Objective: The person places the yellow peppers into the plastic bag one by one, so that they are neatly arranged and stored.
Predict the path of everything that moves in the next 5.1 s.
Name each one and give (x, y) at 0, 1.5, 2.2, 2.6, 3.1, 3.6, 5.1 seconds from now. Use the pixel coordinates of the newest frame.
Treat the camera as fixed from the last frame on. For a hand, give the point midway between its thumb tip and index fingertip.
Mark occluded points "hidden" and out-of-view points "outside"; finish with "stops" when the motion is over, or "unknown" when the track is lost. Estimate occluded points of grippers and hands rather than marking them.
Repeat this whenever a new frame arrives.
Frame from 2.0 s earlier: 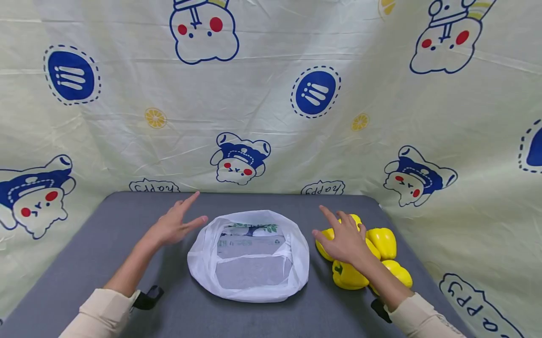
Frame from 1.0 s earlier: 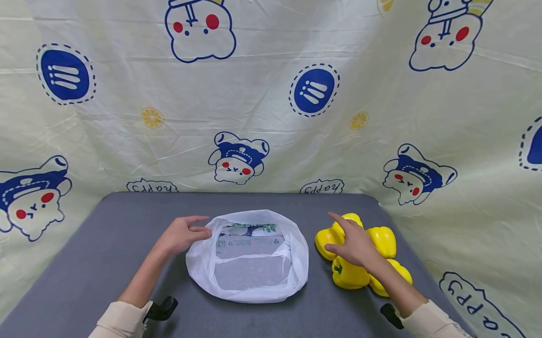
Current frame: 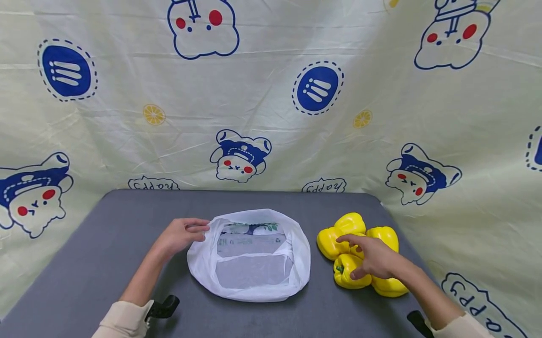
yellow bell pepper: (351, 272) (350, 271) (349, 273) (349, 274) (348, 275) (347, 276) (324, 247)
right hand: (352, 258) (355, 270) (351, 270) (352, 270) (349, 272) (346, 272) (325, 242)

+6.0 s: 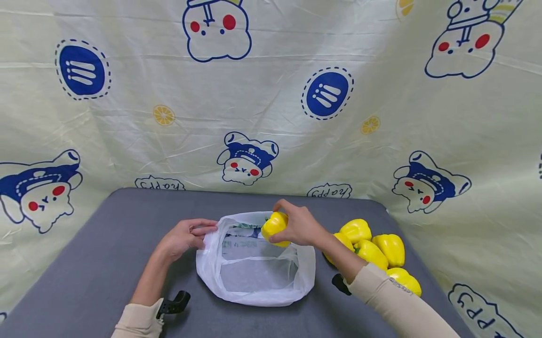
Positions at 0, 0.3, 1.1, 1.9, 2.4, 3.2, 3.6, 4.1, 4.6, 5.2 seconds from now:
yellow bell pepper: (277, 229) (266, 229) (243, 237) (240, 241) (240, 240) (239, 237) stops
right hand: (282, 225) (271, 224) (249, 231) (249, 234) (250, 236) (249, 233) (248, 233) (248, 232) (254, 227) (288, 222)

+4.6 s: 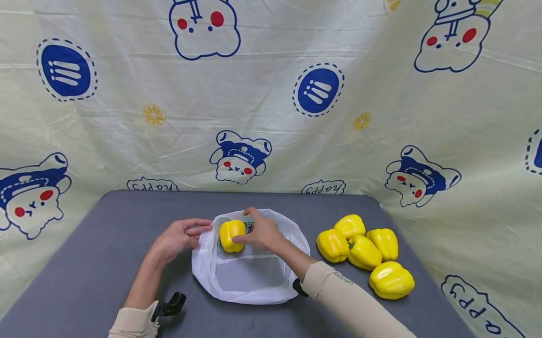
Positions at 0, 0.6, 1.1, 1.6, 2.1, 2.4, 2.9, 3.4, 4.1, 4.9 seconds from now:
yellow bell pepper: (332, 245) (332, 245) (332, 245) (332, 245) (332, 245) (332, 245) (331, 244) (331, 244) (330, 244) (320, 224)
right hand: (249, 226) (283, 219) (309, 221) (332, 229) (338, 238) (339, 240) (341, 243) (340, 243) (338, 242) (327, 222)

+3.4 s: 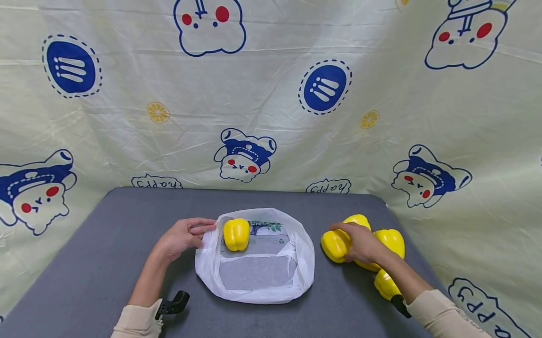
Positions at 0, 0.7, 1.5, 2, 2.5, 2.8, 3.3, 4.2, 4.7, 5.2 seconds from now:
yellow bell pepper: (336, 245) (335, 245) (326, 225) (310, 218) (291, 217) (277, 221) (265, 229) (262, 233) stops
right hand: (345, 243) (343, 242) (332, 222) (317, 214) (298, 214) (285, 218) (273, 226) (271, 230) stops

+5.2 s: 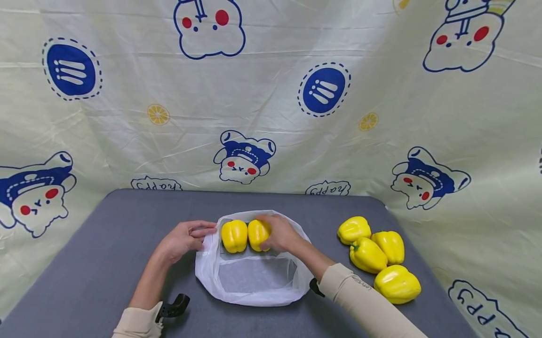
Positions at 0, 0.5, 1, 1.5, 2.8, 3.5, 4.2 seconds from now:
right hand: (267, 232) (267, 231) (274, 228) (293, 225) (352, 235) (386, 249) (396, 271)

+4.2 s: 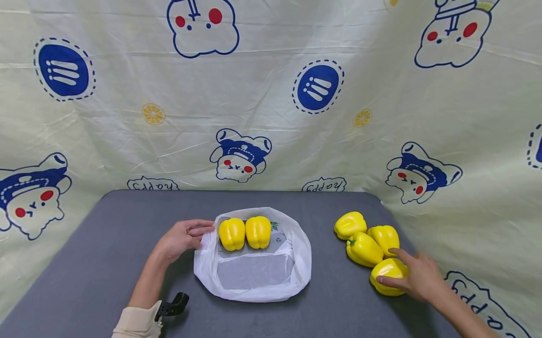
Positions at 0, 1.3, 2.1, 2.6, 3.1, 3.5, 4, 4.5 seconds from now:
yellow bell pepper: (391, 277) (391, 276) (395, 259) (375, 235) (343, 220) (328, 216) (316, 218) (302, 218)
right hand: (391, 263) (393, 270) (398, 252) (377, 231) (346, 216) (334, 213) (325, 215) (310, 216)

